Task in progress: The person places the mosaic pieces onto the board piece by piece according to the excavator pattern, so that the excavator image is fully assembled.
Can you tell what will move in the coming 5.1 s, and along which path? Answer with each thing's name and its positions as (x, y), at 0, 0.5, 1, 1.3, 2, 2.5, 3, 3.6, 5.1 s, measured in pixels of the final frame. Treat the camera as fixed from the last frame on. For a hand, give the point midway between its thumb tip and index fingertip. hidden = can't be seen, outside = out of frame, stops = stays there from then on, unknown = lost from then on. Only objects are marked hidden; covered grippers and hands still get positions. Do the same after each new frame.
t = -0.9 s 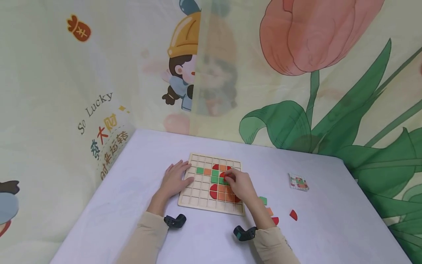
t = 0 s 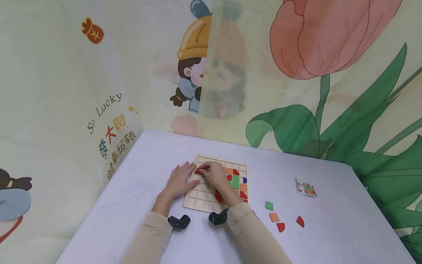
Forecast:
green square mosaic piece: (269, 205) (269, 205) (269, 205) (270, 205) (271, 202) (265, 194) (231, 177) (198, 176) (198, 177)
right hand: (198, 170) (199, 171) (213, 176) (250, 190) (273, 206) (265, 197) (233, 176) (199, 175) (272, 214)

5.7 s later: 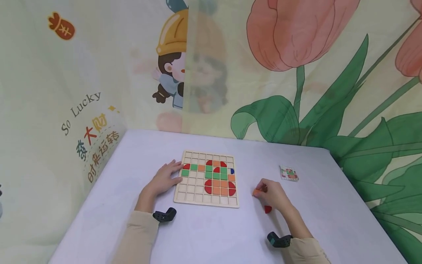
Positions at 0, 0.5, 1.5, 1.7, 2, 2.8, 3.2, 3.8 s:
orange square mosaic piece: (256, 193) (197, 179) (184, 180) stops
red quarter-circle mosaic piece: (268, 209) (268, 209) (268, 209) (268, 209) (268, 209) (268, 207) (245, 199) (183, 185)
right hand: (253, 192) (197, 179) (182, 180) (182, 181) (204, 188) (264, 210) (241, 201) (182, 186)

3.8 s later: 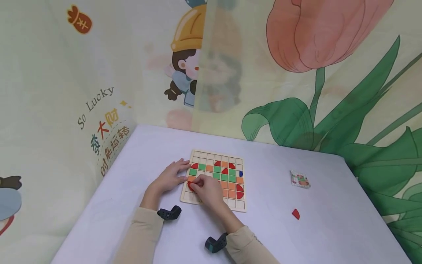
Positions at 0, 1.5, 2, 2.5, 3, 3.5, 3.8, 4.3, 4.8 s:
right hand: (190, 186) (187, 185) (188, 187) (187, 188) (188, 187) (190, 191) (205, 192) (300, 210) (287, 208)

